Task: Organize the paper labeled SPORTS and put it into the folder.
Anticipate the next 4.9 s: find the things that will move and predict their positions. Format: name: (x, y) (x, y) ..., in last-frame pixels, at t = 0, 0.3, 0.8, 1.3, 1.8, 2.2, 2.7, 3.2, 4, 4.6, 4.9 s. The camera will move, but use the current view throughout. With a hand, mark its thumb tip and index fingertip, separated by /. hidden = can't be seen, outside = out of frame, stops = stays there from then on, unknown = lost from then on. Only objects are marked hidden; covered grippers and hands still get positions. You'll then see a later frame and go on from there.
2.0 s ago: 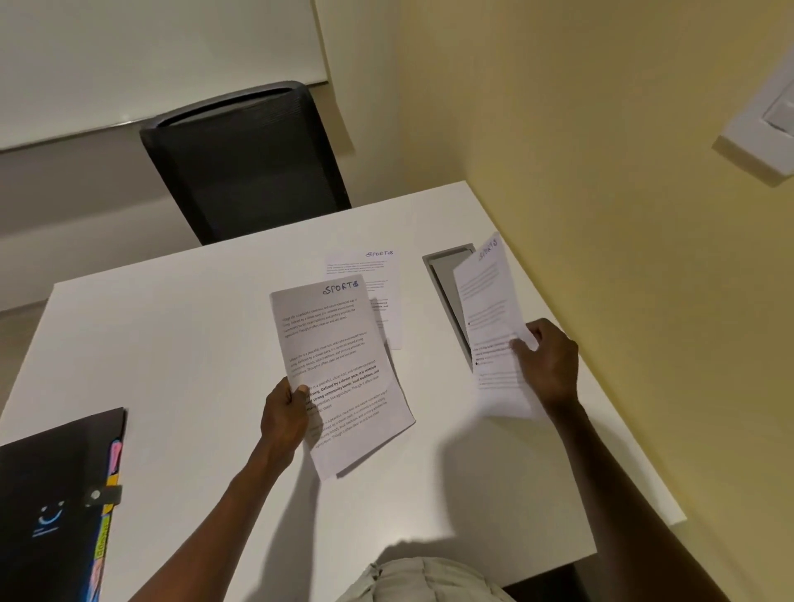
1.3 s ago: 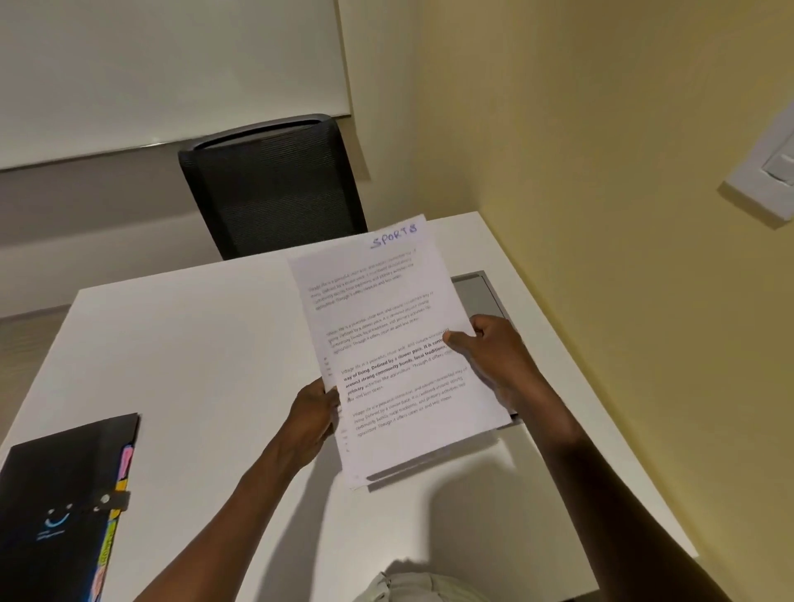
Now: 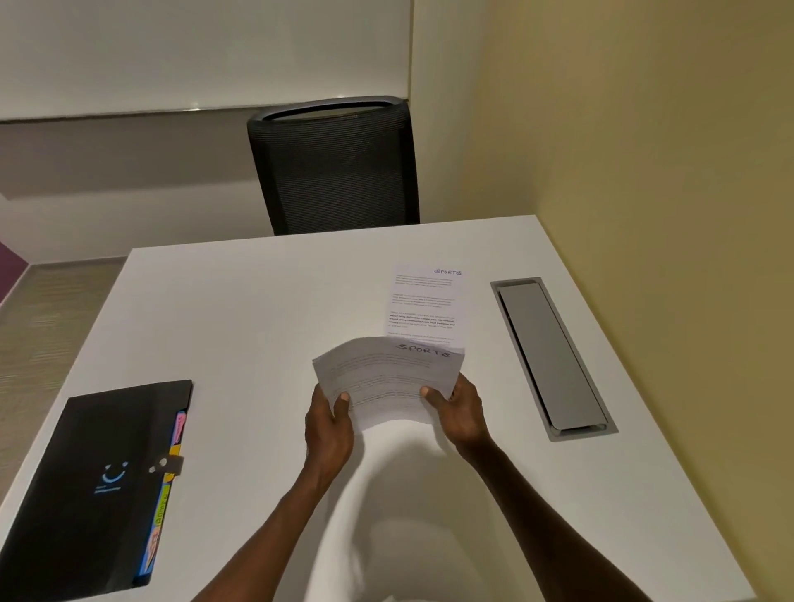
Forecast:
stack of printed papers labeled SPORTS: (390, 379) (381, 372) (349, 358) (307, 338) (307, 343) (323, 352) (378, 356) (419, 364) (432, 385) (440, 403) (430, 387)
printed sheet labeled SPORTS: (390, 379) (381, 372) (349, 358) (307, 338) (307, 343) (323, 352) hidden hidden hidden hidden hidden
printed sheet labeled SPORTS: (424, 305) (424, 305) (424, 305) (426, 318) (423, 317) (415, 289) (393, 353) (420, 359) (424, 384) (431, 400) (419, 384)
left hand: (340, 395)/(338, 379) (340, 390)/(338, 376) (313, 372)/(317, 367) (278, 355)/(277, 345) (275, 358)/(274, 349) (290, 361)/(293, 356) (338, 355)/(348, 345) (357, 340)/(380, 363) (387, 401)/(382, 380) (390, 419)/(387, 401) (383, 403)/(385, 387)
right hand: (428, 391)/(428, 368) (422, 387)/(424, 372) (436, 351)/(455, 355) (424, 344)/(476, 335) (446, 338)/(451, 334) (445, 311)/(458, 306) (441, 370)/(459, 356) (457, 358)/(460, 342) (465, 405)/(469, 383) (468, 426)/(469, 404) (470, 401)/(475, 384)

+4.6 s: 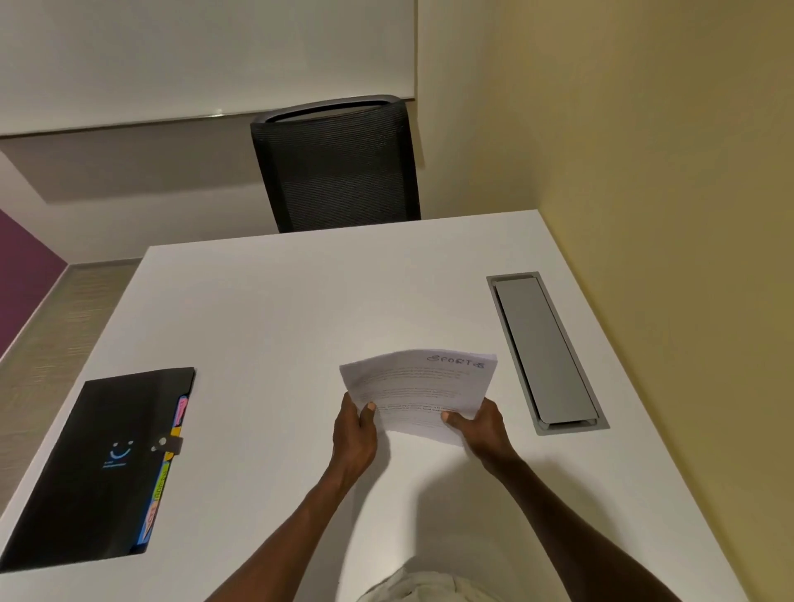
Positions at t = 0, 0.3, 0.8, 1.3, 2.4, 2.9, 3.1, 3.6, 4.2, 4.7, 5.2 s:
stack of printed papers labeled SPORTS: (418, 391) (407, 375) (408, 376) (364, 388) (293, 422) (224, 404) (177, 391) (130, 364) (204, 354) (227, 355) (209, 350)
printed sheet labeled SPORTS: (418, 391) (408, 375) (409, 377) (361, 390) (267, 425) (197, 407) (151, 394) (106, 367) (178, 356) (200, 357) (187, 352)
black expanding folder with smiley logo: (105, 462) (105, 462) (105, 462) (105, 462) (111, 461) (110, 454) (120, 430) (138, 427) (190, 411) (206, 408) (203, 408)
left hand: (368, 405)/(367, 389) (362, 389)/(365, 374) (356, 386)/(369, 369) (306, 399)/(323, 378) (168, 440)/(160, 451) (102, 408)/(97, 421) (59, 381)/(57, 392) (86, 361)/(88, 368) (107, 411)/(86, 353) (166, 389)/(139, 386) (166, 385)/(129, 374)
right hand: (446, 415)/(448, 393) (446, 389)/(452, 373) (449, 379)/(452, 359) (400, 376)/(403, 371) (320, 421)/(326, 420) (258, 395)/(239, 385) (206, 384)/(194, 385) (117, 381)/(141, 394) (200, 361)/(200, 384) (222, 365)/(221, 390) (200, 380)/(201, 389)

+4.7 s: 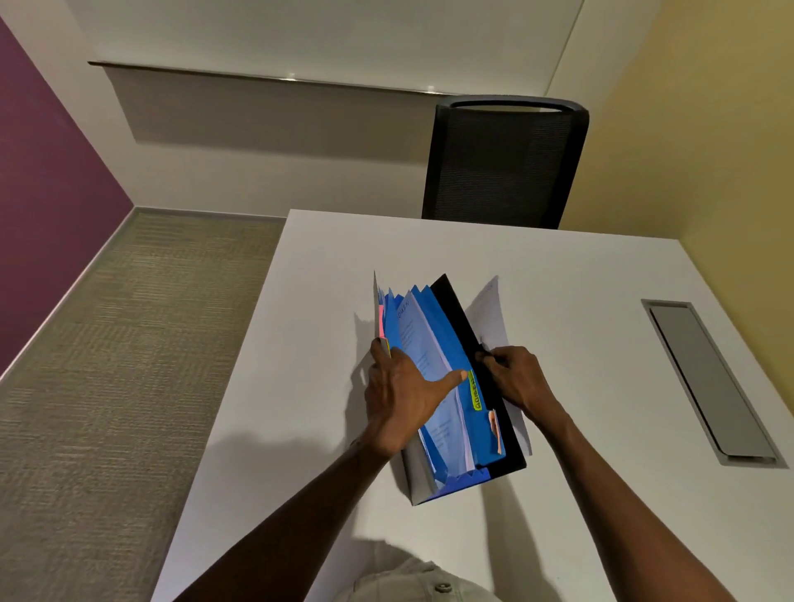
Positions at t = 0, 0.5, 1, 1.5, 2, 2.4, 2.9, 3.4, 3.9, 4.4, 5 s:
stack of printed papers labeled SPORTS: (496, 345) (466, 336) (478, 363) (513, 410) (515, 430) (512, 446) (518, 446) (553, 363) (526, 302) (471, 370) (440, 372)
printed sheet labeled SPORTS: (496, 345) (466, 336) (478, 363) (513, 410) (515, 430) (512, 446) (518, 446) (553, 363) (526, 302) (471, 370) (440, 372)
black expanding folder with smiley logo: (440, 391) (428, 390) (433, 399) (443, 408) (443, 403) (440, 394) (441, 394) (444, 402) (441, 404) (429, 404) (428, 403)
left hand: (466, 371)/(399, 360) (462, 367)/(384, 347) (422, 367)/(404, 325) (432, 384)/(431, 383) (450, 385)/(442, 371) (445, 374)/(431, 360) (444, 373)/(432, 361) (438, 371)/(437, 371) (425, 364)/(424, 368) (429, 359)/(420, 348) (414, 358)/(401, 347)
right hand: (481, 353)/(497, 380) (456, 364)/(453, 373) (461, 378)/(455, 378) (482, 408)/(494, 424) (492, 460)/(510, 437) (502, 457)/(499, 443) (504, 454)/(497, 439) (572, 384)/(564, 373) (546, 327)/(538, 312) (485, 367)/(474, 353) (444, 369)/(437, 349)

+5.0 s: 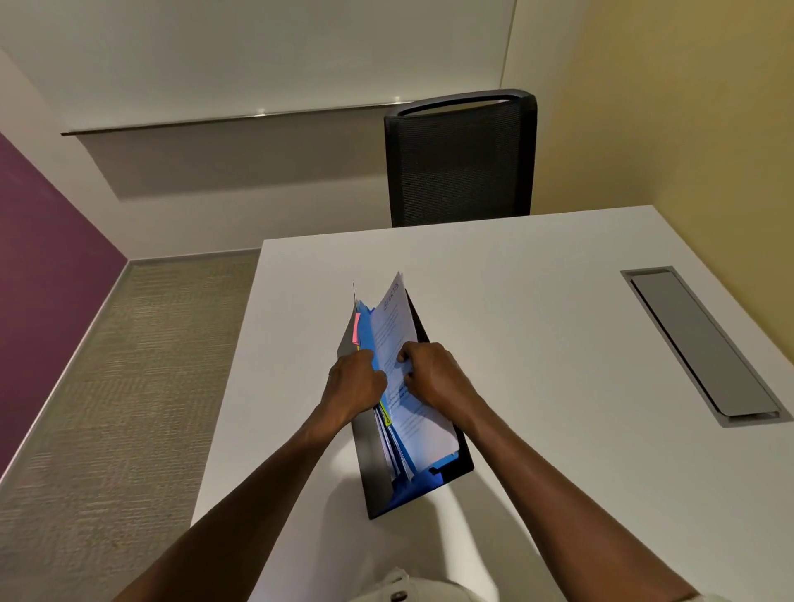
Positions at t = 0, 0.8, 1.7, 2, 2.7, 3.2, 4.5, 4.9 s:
stack of printed papers labeled SPORTS: (409, 379) (380, 388) hidden hidden hidden hidden hidden hidden
printed sheet labeled SPORTS: (409, 379) (380, 388) hidden hidden hidden hidden hidden hidden
black expanding folder with smiley logo: (397, 412) (379, 406) (365, 401) (373, 399) (369, 421) stops
left hand: (380, 368)/(369, 359) (359, 372)/(348, 349) (345, 349)/(325, 331) (370, 370)/(358, 347) (400, 448)/(396, 401) (402, 458)/(402, 419) (404, 463)/(403, 420) (399, 465)/(401, 421)
right hand: (412, 375)/(404, 356) (370, 389)/(369, 376) (396, 356)/(394, 380) (402, 361)/(396, 379) (435, 412)/(427, 415) (439, 414)/(437, 417) (417, 418)/(412, 422) (414, 423)/(415, 430)

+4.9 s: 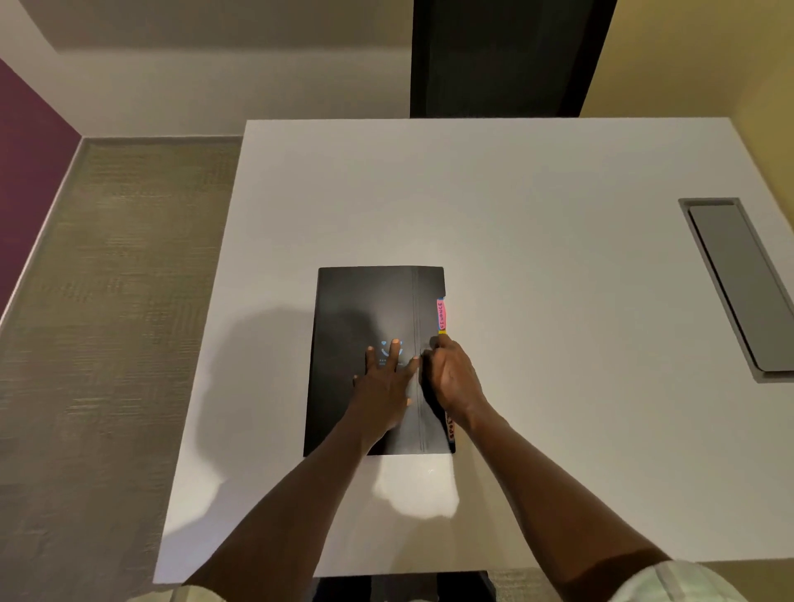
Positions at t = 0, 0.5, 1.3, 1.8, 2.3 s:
black expanding folder with smiley logo: (380, 357) (380, 357) (384, 357) (370, 368) (290, 369)
left hand: (409, 398)/(414, 353) (395, 388)/(401, 356) (343, 363)/(343, 342) (306, 365)/(301, 362) (226, 380)/(226, 372)
right hand: (431, 357)/(431, 366) (429, 348)/(439, 353) (444, 354)/(461, 360) (409, 393)/(429, 389) (329, 388)/(355, 387)

